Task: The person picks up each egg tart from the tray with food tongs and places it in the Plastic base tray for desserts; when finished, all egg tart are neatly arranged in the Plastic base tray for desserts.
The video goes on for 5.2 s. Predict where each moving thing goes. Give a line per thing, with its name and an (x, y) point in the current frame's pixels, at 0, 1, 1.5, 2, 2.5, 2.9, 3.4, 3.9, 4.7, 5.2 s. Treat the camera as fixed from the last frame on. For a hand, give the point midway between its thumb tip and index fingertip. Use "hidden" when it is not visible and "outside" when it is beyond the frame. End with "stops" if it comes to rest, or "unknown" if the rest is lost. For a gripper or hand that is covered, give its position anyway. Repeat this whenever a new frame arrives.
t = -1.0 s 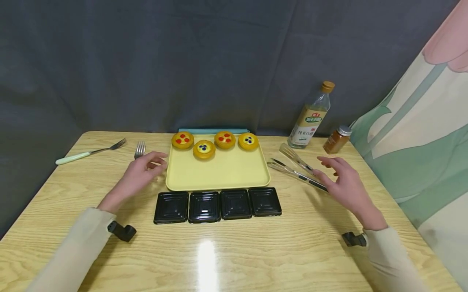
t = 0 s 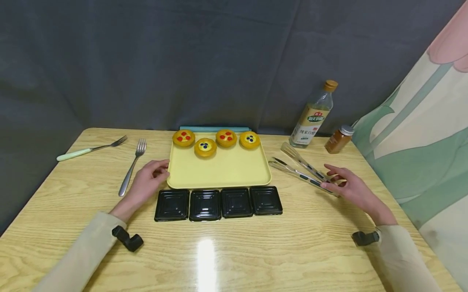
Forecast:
metal food tongs: (303, 169) (301, 167) (298, 162) (284, 156) (275, 150) (270, 147) (267, 145) (267, 145) (274, 152) (280, 169)
blueberry egg tart: (249, 140) (249, 140) (249, 140) (249, 140) (249, 140) (249, 140) (249, 140) (249, 140) (252, 145) (255, 161)
right hand: (329, 175) (315, 175) (312, 170) (301, 163) (292, 156) (288, 153) (284, 151) (284, 152) (293, 159) (299, 176)

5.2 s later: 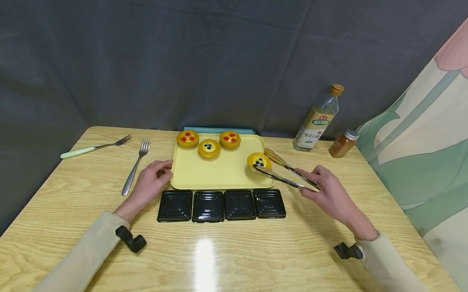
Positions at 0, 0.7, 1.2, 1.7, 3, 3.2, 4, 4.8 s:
metal food tongs: (287, 173) (297, 195) (301, 207) (302, 210) (297, 192) (292, 186) (270, 159) (256, 146)
blueberry egg tart: (260, 163) (267, 183) (269, 194) (269, 198) stops
right hand: (303, 179) (316, 203) (319, 215) (320, 219) (316, 204) (310, 197) (287, 167) (272, 152)

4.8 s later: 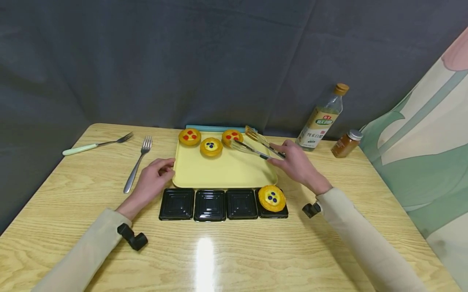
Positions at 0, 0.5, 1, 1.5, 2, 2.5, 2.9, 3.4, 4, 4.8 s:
metal food tongs: (258, 145) (251, 142) (249, 142) (251, 144) (254, 147) (259, 154) (264, 163) (268, 175) (271, 189) (277, 208)
strawberry egg tart: (233, 139) (233, 139) (233, 138) (233, 140) (235, 143) (238, 149) (239, 155) (241, 167) (242, 179) (243, 195)
right hand: (274, 152) (269, 150) (267, 149) (268, 152) (271, 155) (277, 163) (281, 171) (286, 184) (292, 199) (296, 217)

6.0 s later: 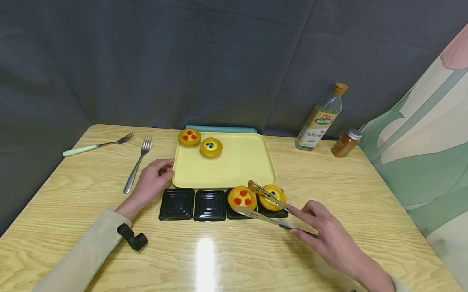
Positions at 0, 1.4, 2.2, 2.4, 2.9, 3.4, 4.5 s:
metal food tongs: (277, 211) (255, 169) (239, 154) (236, 153) (232, 150) (230, 150) (234, 154)
right hand: (294, 219) (273, 178) (257, 162) (255, 159) (248, 156) (246, 156) (251, 160)

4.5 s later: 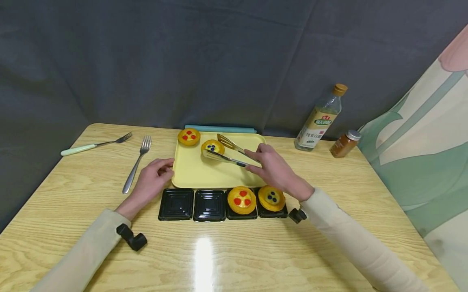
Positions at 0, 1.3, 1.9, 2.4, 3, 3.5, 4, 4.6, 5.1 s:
metal food tongs: (234, 154) (239, 180) (240, 194) (241, 203) (240, 206) (242, 204) (241, 188) (231, 163) (230, 150)
blueberry egg tart: (213, 149) (212, 174) (211, 187) (210, 196) (210, 201) stops
right hand: (250, 160) (258, 186) (262, 198) (261, 206) (260, 209) (262, 208) (262, 194) (250, 171) (247, 155)

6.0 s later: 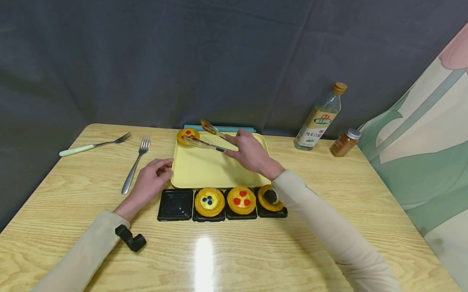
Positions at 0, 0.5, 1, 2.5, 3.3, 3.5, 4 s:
metal food tongs: (214, 140) (210, 140) (208, 141) (212, 148) (218, 153) (220, 156) (218, 172)
strawberry egg tart: (188, 137) (188, 137) (188, 137) (190, 144) (193, 148) (193, 150) (189, 165)
right hand: (230, 144) (225, 144) (222, 145) (226, 153) (234, 159) (236, 163) (237, 179)

